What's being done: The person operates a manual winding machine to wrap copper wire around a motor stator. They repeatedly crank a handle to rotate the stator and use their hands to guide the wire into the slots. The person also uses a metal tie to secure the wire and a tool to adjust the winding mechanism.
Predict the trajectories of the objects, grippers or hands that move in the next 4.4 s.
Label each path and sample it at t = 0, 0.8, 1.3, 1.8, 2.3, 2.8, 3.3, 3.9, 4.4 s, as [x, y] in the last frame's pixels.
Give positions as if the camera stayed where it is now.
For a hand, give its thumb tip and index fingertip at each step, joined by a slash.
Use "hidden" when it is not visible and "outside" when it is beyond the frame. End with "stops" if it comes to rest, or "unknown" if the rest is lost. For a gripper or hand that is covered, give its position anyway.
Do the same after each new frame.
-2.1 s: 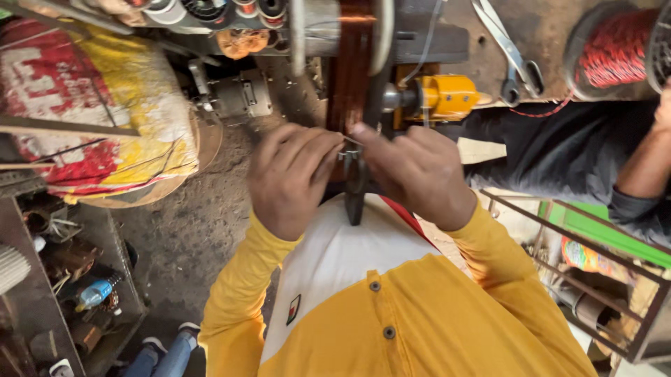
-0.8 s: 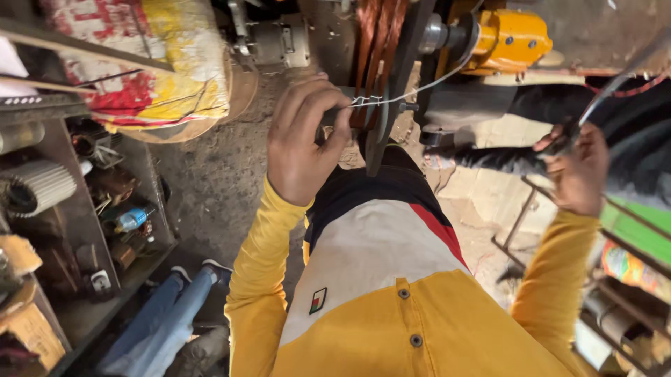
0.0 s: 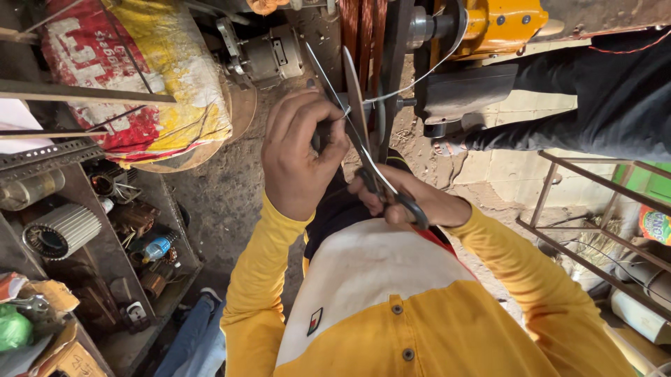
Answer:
large metal scissors with black handles: [365, 152] [386, 174] outside outside outside stops
white tie string: [425, 75] [458, 67] outside outside hidden hidden hidden hidden hidden
winding former with copper coils: [365, 47] [378, 28] [378, 28] [395, 14] outside outside outside outside outside
left hand: [340, 126]/[330, 112] [350, 121]/[344, 113] outside [372, 76]/[368, 56] [342, 11]/outside [393, 50]/[283, 6] [404, 29]/[327, 0] [417, 24]/outside [270, 79]/[282, 49]
right hand: [394, 220]/[353, 191] [424, 248]/[389, 195] [646, 63]/outside [620, 14]/outside outside outside outside [396, 1]/outside [423, 84]/[392, 45]

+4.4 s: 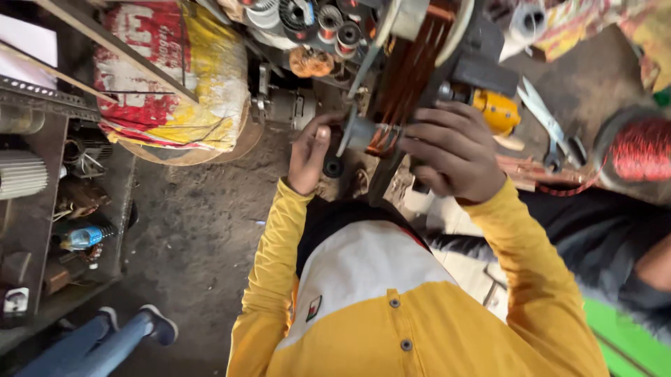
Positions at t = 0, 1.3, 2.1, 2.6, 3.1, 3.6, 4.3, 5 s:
winding former with copper coils: [409, 73] [414, 74] [420, 69] [425, 78] [419, 77] [420, 79] [397, 96] [393, 92]
left hand: [325, 130]/[337, 118] [432, 131]/[393, 107] [432, 127]/[394, 93] [430, 134]/[412, 87] [426, 132]/[394, 93] [353, 178]/[350, 157] [420, 152]/[367, 135] [419, 152]/[362, 129]
right hand: [438, 153]/[424, 131] outside/[420, 49] outside/[416, 42] [476, 45]/[426, 44] [433, 60]/[418, 48] [410, 183]/[394, 164] [421, 103]/[396, 79] [407, 118]/[384, 88]

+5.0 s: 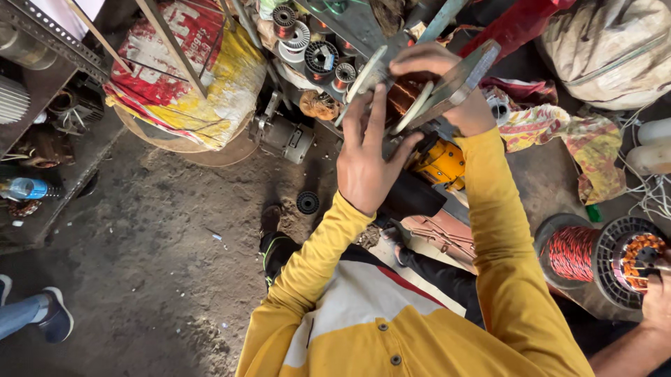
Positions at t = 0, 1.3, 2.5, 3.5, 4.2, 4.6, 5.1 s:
winding former with copper coils: [404, 96] [429, 117] [440, 124] [438, 109] [428, 125] [435, 112] [417, 142]
yellow crank handle: [492, 175] [492, 175] [492, 175] [483, 187] [490, 198] [517, 193] [524, 170]
left hand: [413, 136]/[376, 90] [361, 127]/[371, 106] [373, 159]/[375, 164] [363, 163]/[364, 168] [362, 165]/[363, 171] stops
right hand: [412, 105]/[402, 76] [384, 179]/[405, 169] [446, 190]/[437, 177] [470, 208]/[472, 204] [498, 208]/[494, 222] [546, 203]/[538, 217] [544, 173]/[544, 167]

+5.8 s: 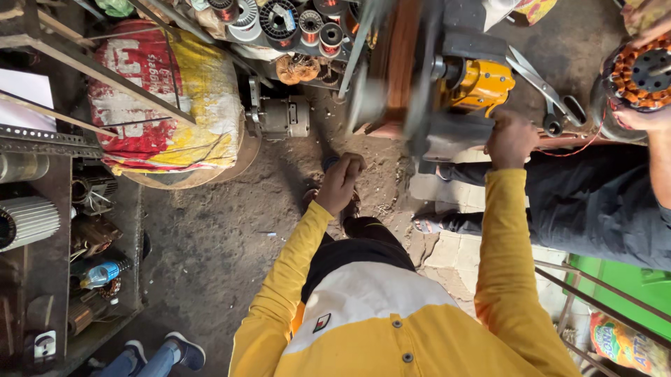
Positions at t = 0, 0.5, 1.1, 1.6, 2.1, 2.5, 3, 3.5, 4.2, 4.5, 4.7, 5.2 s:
yellow crank handle: [494, 112] [527, 122] [514, 67] [506, 133] [538, 65] [497, 113] [541, 110] [514, 89] [549, 88] [515, 71] [494, 115] [549, 102]
left hand: [357, 163]/[361, 164] [357, 163]/[361, 163] [357, 166]/[360, 166] [358, 169]/[360, 169] [359, 170]/[363, 171] [357, 172]/[360, 173] [359, 171]/[362, 170] [358, 173]/[361, 174] stops
right hand: [496, 122]/[493, 120] [558, 118]/[552, 129] [520, 69]/[520, 59] [524, 135]/[520, 150] [561, 47]/[563, 44] [504, 108]/[504, 109] [579, 94]/[575, 111] [516, 84]/[511, 79] [577, 59]/[579, 73] [529, 70]/[526, 68] [504, 117]/[499, 116] [581, 84]/[583, 92]

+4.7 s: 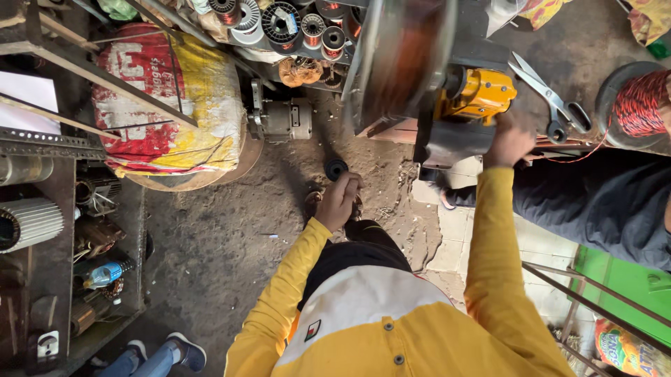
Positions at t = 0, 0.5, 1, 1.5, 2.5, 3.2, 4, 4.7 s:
winding former with copper coils: [404, 61] [407, 70] [398, 64] [396, 66] [416, 61] [400, 62] [401, 58] [399, 76]
yellow crank handle: [493, 118] [547, 107] [507, 109] [539, 110] [539, 120] [497, 114] [516, 70] [543, 112]
right hand: [503, 120]/[499, 119] [579, 89]/[581, 97] [501, 100]/[503, 98] [574, 100]/[571, 109] [569, 108]/[568, 120] [497, 127]/[498, 134] [532, 69]/[527, 63] [574, 93]/[572, 103]

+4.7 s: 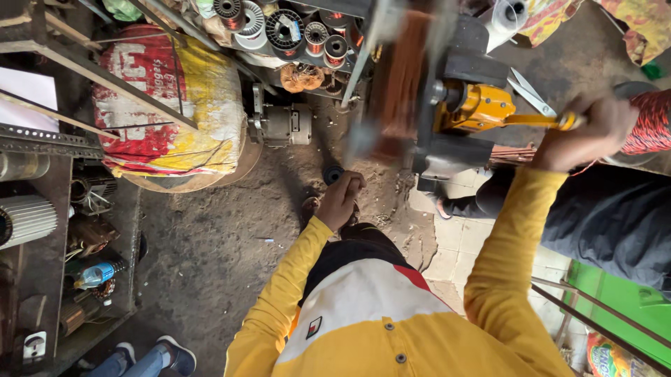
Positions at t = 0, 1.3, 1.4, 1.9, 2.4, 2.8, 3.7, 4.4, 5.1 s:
winding former with copper coils: [401, 82] [401, 81] [407, 72] [413, 63] [412, 78] [402, 80] [403, 82] [408, 77] [403, 76]
yellow crank handle: [541, 121] [537, 87] [525, 81] [500, 147] [543, 91] [500, 125] [528, 83] [511, 148] [514, 107]
right hand: [571, 104]/[569, 113] [565, 65]/[564, 68] [544, 66]/[543, 66] [506, 152]/[508, 163] [577, 64]/[572, 73] [504, 108]/[503, 109] [551, 71]/[549, 70] [561, 142]/[541, 165] [510, 100]/[509, 101]

